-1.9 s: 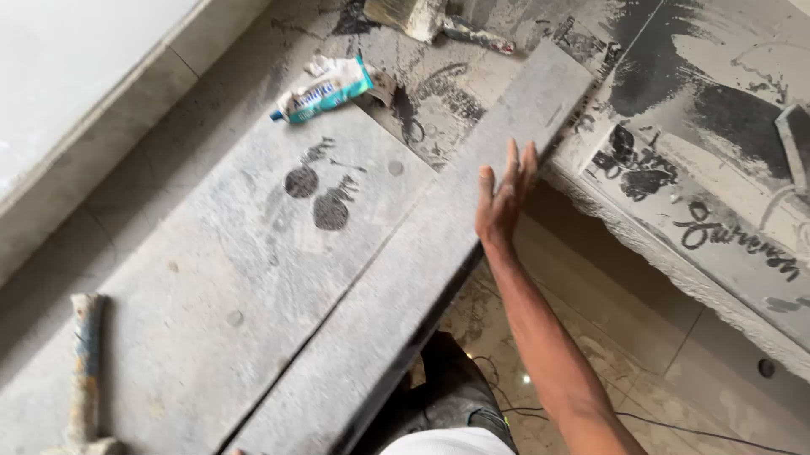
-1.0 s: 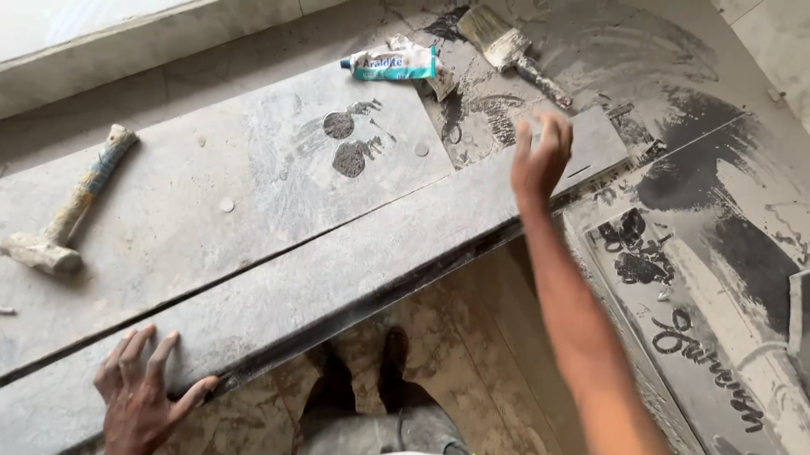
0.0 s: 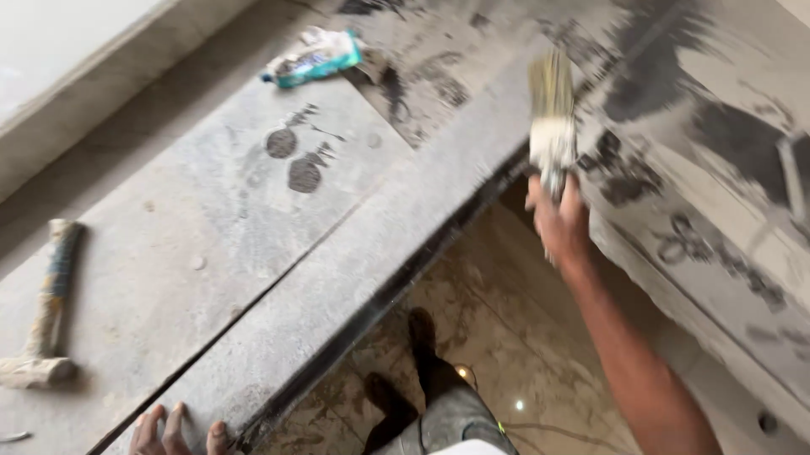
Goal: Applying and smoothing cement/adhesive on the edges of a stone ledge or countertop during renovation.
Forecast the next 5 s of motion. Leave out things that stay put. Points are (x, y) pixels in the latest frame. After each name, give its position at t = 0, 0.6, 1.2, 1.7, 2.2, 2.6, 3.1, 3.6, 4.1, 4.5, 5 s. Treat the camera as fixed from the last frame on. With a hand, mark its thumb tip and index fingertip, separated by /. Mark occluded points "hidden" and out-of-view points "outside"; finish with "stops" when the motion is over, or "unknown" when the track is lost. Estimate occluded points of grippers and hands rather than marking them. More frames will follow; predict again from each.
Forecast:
wide paint brush: (552, 142) (377, 410) (411, 355) (649, 137) (480, 324) (434, 316) (521, 289) outside outside (383, 410) outside
left hand: (216, 418)/(176, 404) (219, 415)/(181, 405) (216, 422)/(178, 411) (204, 427)/(173, 422) (205, 434)/(171, 425) (211, 416)/(178, 407) (221, 446)/(191, 418) outside outside outside outside
right hand: (533, 181)/(542, 175) (423, 419)/(423, 414) (459, 370)/(459, 365) (644, 181)/(662, 183) (501, 319)/(500, 321) (465, 351)/(460, 360) (518, 314)/(510, 306) outside outside (398, 443)/(403, 422) outside

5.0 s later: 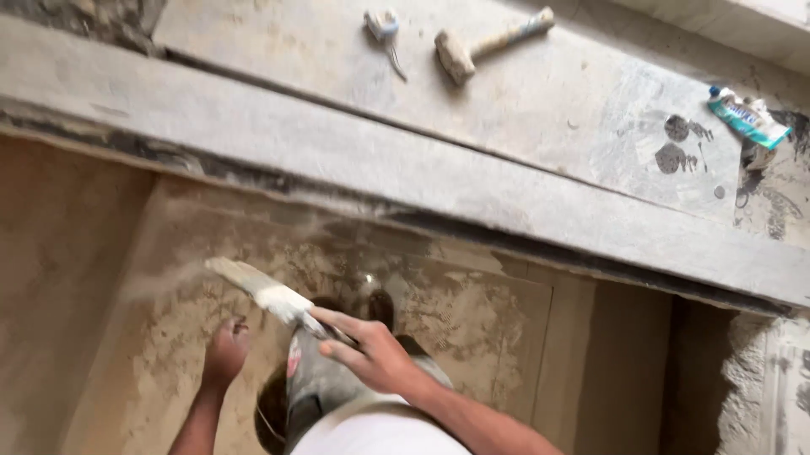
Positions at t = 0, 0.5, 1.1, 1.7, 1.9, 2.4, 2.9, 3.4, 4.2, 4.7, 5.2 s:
wide paint brush: (281, 301) (403, 245) (261, 232) (194, 220) (30, 181) (35, 195) outside outside outside outside (287, 275)
left hand: (240, 333)/(237, 325) (135, 227)/(143, 189) (162, 245)/(193, 253) (198, 269)/(207, 280) (28, 220)/(55, 233) outside/(34, 253) outside outside outside outside outside
right hand: (335, 351)/(327, 317) (371, 299)/(402, 277) (223, 291)/(251, 282) (135, 274)/(160, 253) outside/(10, 217) outside/(1, 248) outside outside outside outside (247, 296)/(259, 291)

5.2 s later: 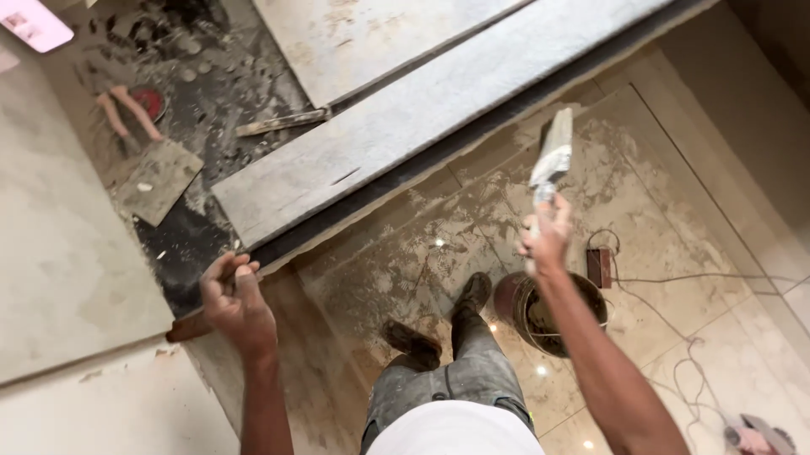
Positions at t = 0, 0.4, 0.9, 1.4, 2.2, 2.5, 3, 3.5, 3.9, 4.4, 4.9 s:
wide paint brush: (552, 164) (360, 314) (533, 145) (624, 101) (724, 69) (570, 155) (767, 22) (655, 87) outside outside outside
left hand: (242, 268)/(234, 255) (267, 260)/(257, 245) (341, 240)/(335, 215) (458, 170)/(472, 130) (560, 84)/(572, 68) (561, 82)/(571, 69) (581, 74)/(590, 54) outside outside (696, 3)/outside outside
right hand: (537, 204)/(535, 198) (410, 317)/(395, 301) (539, 190)/(530, 187) (638, 149)/(640, 130) (697, 116)/(706, 101) (604, 190)/(588, 168) (739, 79)/(741, 66) (681, 120)/(672, 101) outside outside outside

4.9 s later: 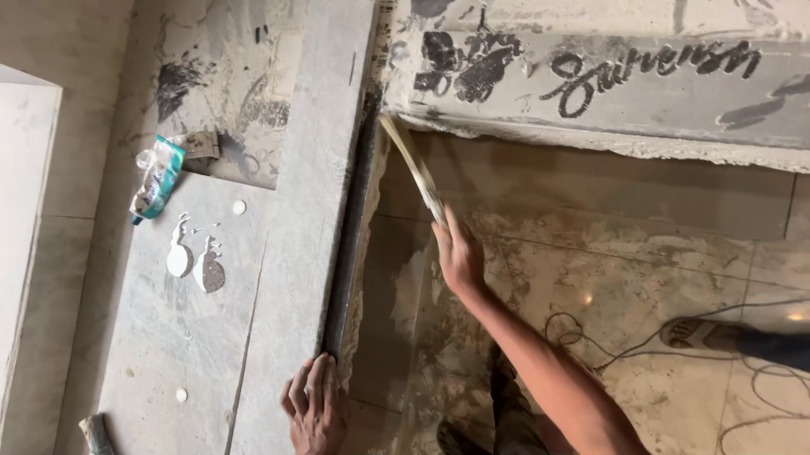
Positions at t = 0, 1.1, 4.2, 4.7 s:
wide paint brush: (424, 185) (424, 195) (404, 380) (417, 252)
left hand: (334, 385)/(329, 361) (331, 385)/(324, 360) outside outside
right hand: (440, 231)/(449, 208) (448, 249)/(452, 228) (498, 435)/(470, 420) (467, 281)/(453, 255)

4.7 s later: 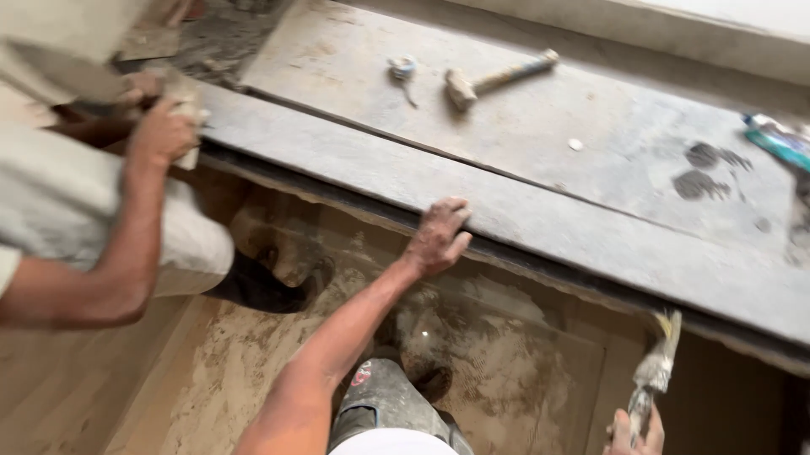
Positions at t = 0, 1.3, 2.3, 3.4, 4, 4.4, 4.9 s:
wide paint brush: (654, 370) (439, 315) (624, 360) (621, 391) (716, 410) (717, 403) (711, 414)
left hand: (465, 235)/(466, 210) (449, 225)/(464, 212) (519, 271)/(533, 246) (547, 271)/(552, 244) stops
right hand: (620, 413)/(647, 405) (445, 370)/(457, 345) (607, 409)/(626, 390) (617, 435)/(633, 422) (695, 454)/(666, 447) (722, 449)/outside (697, 451)/(676, 439)

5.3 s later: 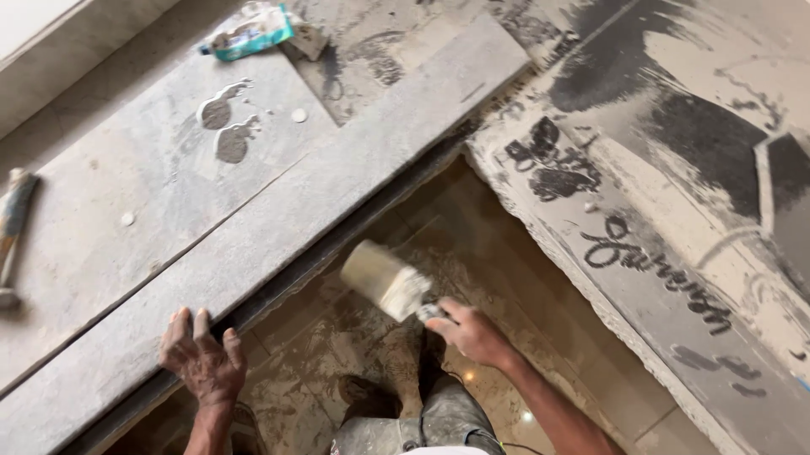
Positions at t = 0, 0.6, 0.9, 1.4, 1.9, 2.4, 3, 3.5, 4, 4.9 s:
wide paint brush: (404, 293) (418, 273) (435, 235) (471, 201) (457, 198) (428, 272) (452, 223) (461, 224) (426, 274) (404, 272)
left hand: (229, 331)/(205, 312) (226, 335)/(203, 316) (228, 333)/(206, 314) (226, 333)/(203, 316) (222, 334)/(200, 318) (225, 340)/(200, 321) (223, 335)/(199, 317) (226, 338)/(202, 320) (226, 336)/(201, 319) (188, 440)/(151, 432)
right hand: (431, 329)/(436, 308) (434, 312)/(434, 314) (444, 273)/(442, 269) (467, 236)/(470, 231) (451, 246)/(461, 227) (435, 303)/(438, 285) (442, 263)/(447, 249) (448, 264)/(463, 246) (432, 313)/(432, 292) (400, 310)/(410, 288)

